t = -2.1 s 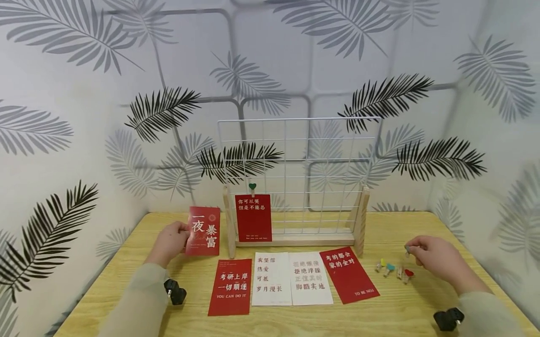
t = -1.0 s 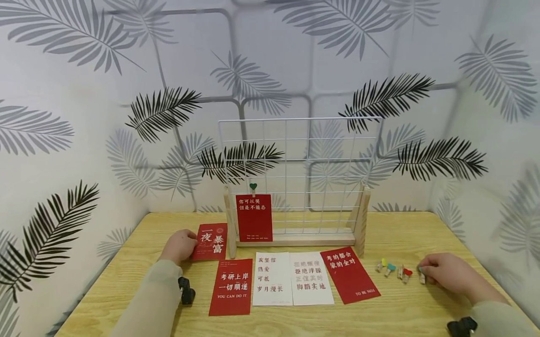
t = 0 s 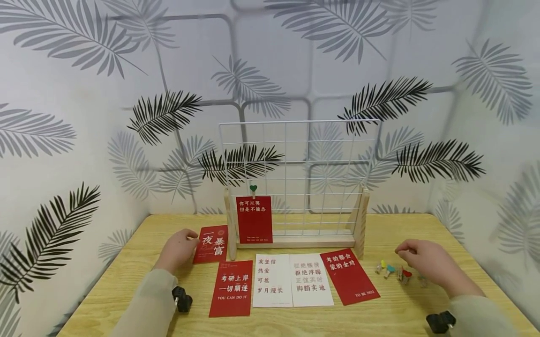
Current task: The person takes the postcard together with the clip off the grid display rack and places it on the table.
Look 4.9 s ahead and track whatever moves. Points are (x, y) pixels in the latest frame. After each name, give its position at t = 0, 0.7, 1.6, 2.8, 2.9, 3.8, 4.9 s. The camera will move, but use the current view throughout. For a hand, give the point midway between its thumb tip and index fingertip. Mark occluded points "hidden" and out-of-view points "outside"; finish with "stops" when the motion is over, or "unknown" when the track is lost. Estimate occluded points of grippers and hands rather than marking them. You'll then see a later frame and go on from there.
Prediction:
left hand: (205, 232) (216, 228) (227, 222) (246, 219) stops
right hand: (387, 246) (363, 238) (328, 224) (279, 202) (275, 197) (253, 188) (256, 186)

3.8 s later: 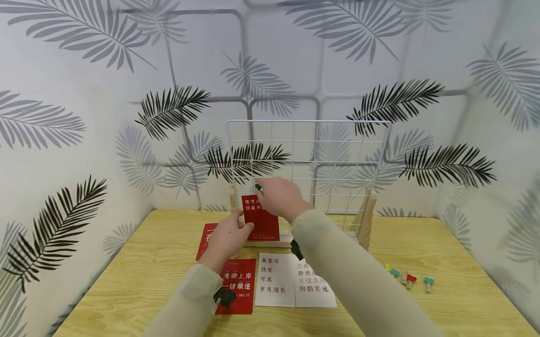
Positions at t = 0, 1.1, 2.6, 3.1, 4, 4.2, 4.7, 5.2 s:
red postcard reading 你可以哭但是不能怂: (261, 218) (263, 223) (259, 224) (255, 226) (243, 233) (240, 233) (228, 237) (214, 243)
wooden clip with dark green heart: (258, 189) (260, 190) (260, 191) (268, 190) (302, 206) (311, 209) (332, 214) (363, 227)
left hand: (251, 212) (250, 213) (247, 212) (244, 212) (232, 219) (230, 220) (219, 224) (207, 230)
right hand: (259, 186) (261, 185) (264, 188) (269, 187) (301, 203) (308, 206) (328, 211) (357, 221)

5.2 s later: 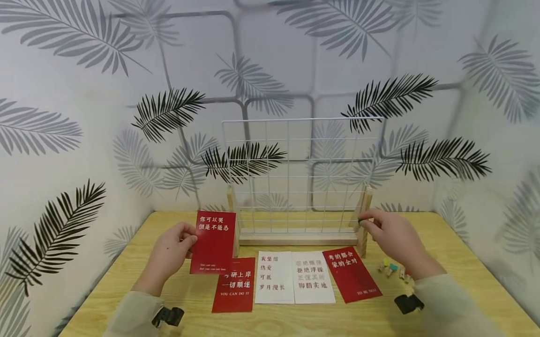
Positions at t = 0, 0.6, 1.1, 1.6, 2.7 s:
red postcard reading 你可以哭但是不能怂: (213, 242) (197, 249) (178, 256) (162, 268) (165, 277)
wooden clip with dark green heart: (359, 224) (389, 238) (410, 247) (428, 259) (436, 284)
left hand: (205, 230) (189, 236) (171, 243) (157, 252) (162, 261)
right hand: (353, 217) (381, 227) (400, 236) (416, 248) (422, 269)

